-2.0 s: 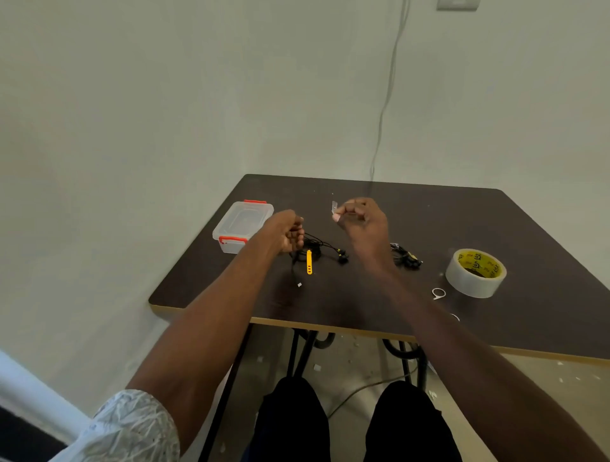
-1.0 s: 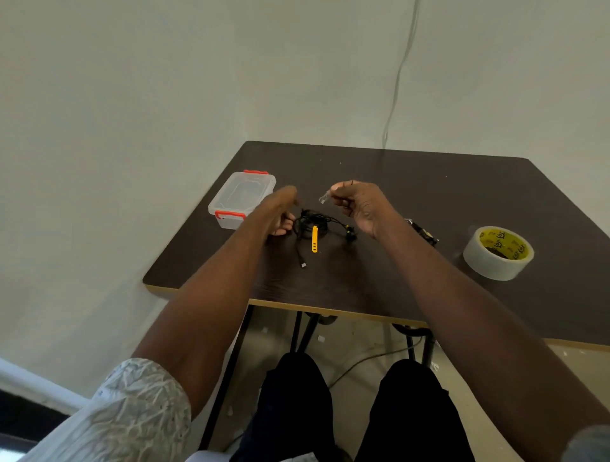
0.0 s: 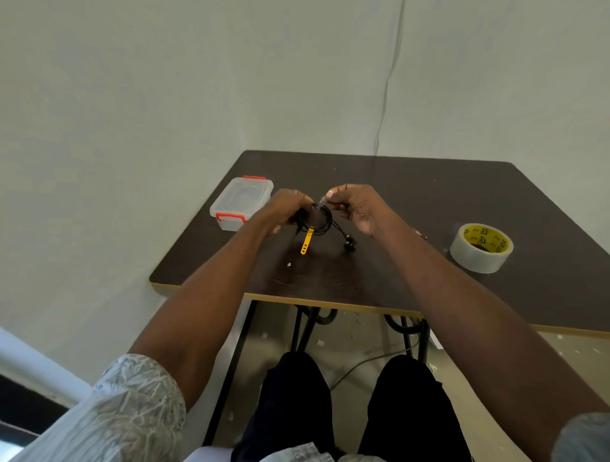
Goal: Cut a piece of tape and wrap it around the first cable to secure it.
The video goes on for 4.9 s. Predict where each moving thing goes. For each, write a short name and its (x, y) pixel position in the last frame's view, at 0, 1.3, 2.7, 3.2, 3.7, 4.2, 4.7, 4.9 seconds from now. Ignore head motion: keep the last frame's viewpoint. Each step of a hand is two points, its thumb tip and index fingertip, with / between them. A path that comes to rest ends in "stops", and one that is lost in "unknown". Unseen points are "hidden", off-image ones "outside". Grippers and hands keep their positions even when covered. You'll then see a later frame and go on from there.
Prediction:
small piece of clear tape: (321, 202) (310, 152) (316, 146) (316, 138) (321, 143) (316, 134) (319, 140) (320, 143)
coiled black cable with yellow tie: (314, 219) (302, 173) (307, 166) (307, 158) (309, 162) (309, 154) (311, 162) (314, 161)
left hand: (310, 212)/(315, 207) (305, 158)/(307, 152) (312, 156)/(311, 144) (310, 151)/(309, 136) (313, 149)/(319, 140) (319, 141)/(318, 132) (308, 144)/(312, 133) (312, 142)/(314, 137)
right hand: (328, 200)/(328, 195) (311, 161)/(316, 156) (320, 145)/(324, 144) (317, 145)/(320, 141) (323, 158)/(324, 149) (309, 139)/(313, 140) (316, 151)/(322, 141) (328, 146)/(331, 148)

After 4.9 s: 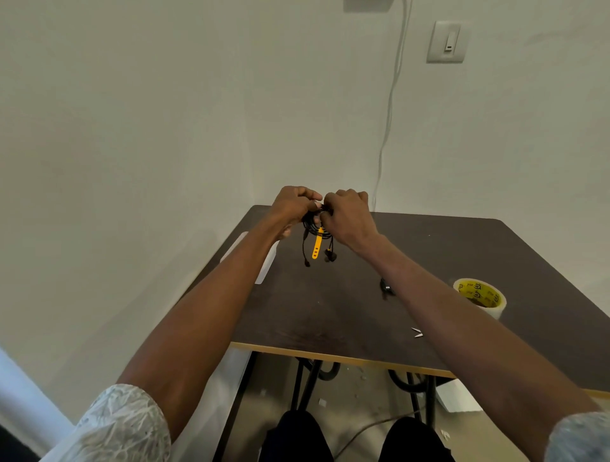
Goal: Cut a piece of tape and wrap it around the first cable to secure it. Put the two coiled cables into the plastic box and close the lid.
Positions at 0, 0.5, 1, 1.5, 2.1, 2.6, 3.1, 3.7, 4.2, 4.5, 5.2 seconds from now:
small piece of clear tape: (323, 208) (325, 212) (329, 212) (330, 227) (338, 258) hidden hidden hidden hidden hidden hidden
coiled black cable with yellow tie: (317, 224) (320, 228) (324, 227) (331, 242) (341, 272) (352, 280) stops
clear plastic box with red latches: (262, 271) (262, 271) (262, 271) (262, 271) (262, 271) (262, 271) (273, 267) (284, 261) stops
clear plastic lid: (236, 245) (236, 245) (236, 245) (236, 245) (236, 245) (236, 245) (269, 254) (279, 248) (278, 249) (278, 249) (283, 222)
left hand: (316, 208)/(318, 203) (320, 219)/(322, 212) (322, 215)/(324, 210) (325, 228)/(325, 235) (331, 258)/(328, 261) (290, 242)/(289, 240) (267, 259)/(259, 243) (262, 247)/(259, 251) (254, 265)/(255, 259) (283, 254)/(269, 229) (279, 226)/(273, 236)
right hand: (330, 211)/(332, 212) (325, 215)/(332, 199) (330, 218)/(332, 224) (332, 229)/(333, 234) (346, 260)/(352, 262) (335, 255)/(341, 257) (308, 238)/(314, 250) (311, 238)/(320, 244) (321, 249)/(322, 251) (316, 247)/(315, 248) (315, 244)/(309, 248)

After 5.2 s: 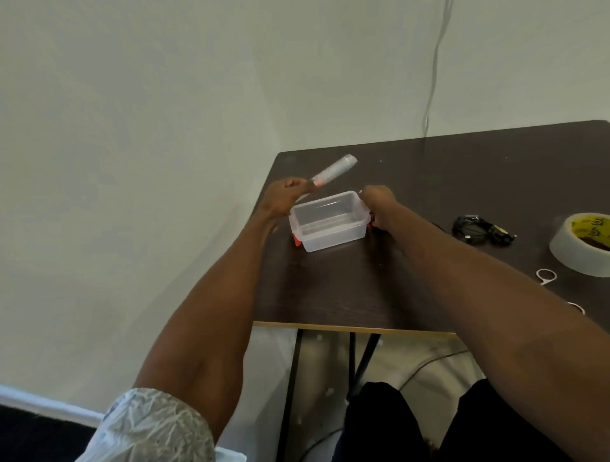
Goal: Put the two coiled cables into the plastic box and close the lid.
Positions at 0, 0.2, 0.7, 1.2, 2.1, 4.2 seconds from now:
coiled black cable with yellow tie: (435, 227) (435, 227) (435, 227) (435, 227) (416, 232) (313, 204)
coiled black cable: (480, 231) (480, 231) (480, 231) (480, 231) (475, 233) (341, 198)
clear plastic lid: (327, 176) (289, 174) (274, 199) (278, 208) stops
left hand: (319, 179)/(312, 191) (294, 174)/(280, 195) (277, 206)/(278, 204) (277, 186)/(279, 193) (408, 218)/(402, 221) (306, 191)/(305, 191)
right hand: (364, 194)/(358, 200) (360, 202)/(362, 205) (351, 191)/(354, 201) (378, 197)/(374, 200) (480, 221)/(474, 213) (355, 186)/(352, 187)

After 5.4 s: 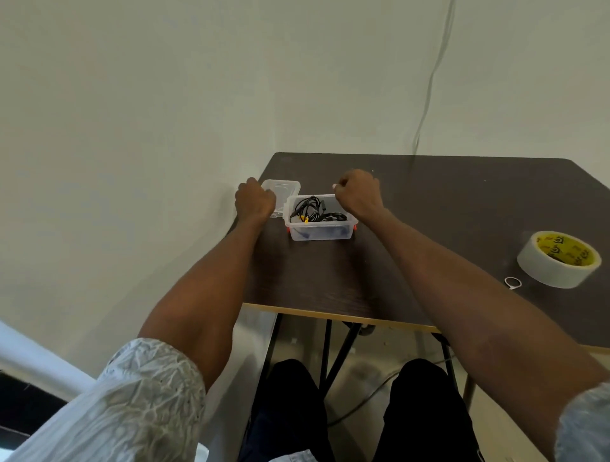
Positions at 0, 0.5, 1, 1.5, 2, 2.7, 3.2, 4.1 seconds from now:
clear plastic box with red latches: (320, 219) (320, 219) (320, 219) (320, 219) (320, 219) (323, 217) (324, 214) (298, 172)
clear plastic lid: (279, 195) (276, 194) (275, 186) (324, 179) (321, 196) (322, 201) (324, 200) (298, 160)
left hand: (268, 189)/(257, 189) (287, 209)/(262, 206) (290, 196)/(265, 195) (305, 197)/(314, 172) (296, 195)/(290, 187) (295, 201)/(288, 213) (287, 192)/(281, 193) (288, 165)/(274, 156)
right hand: (338, 184)/(341, 192) (354, 188)/(351, 194) (355, 185)/(350, 194) (360, 159)/(352, 174) (359, 187)/(361, 187) (355, 198)/(355, 204) (359, 190)/(364, 188) (332, 162)/(341, 156)

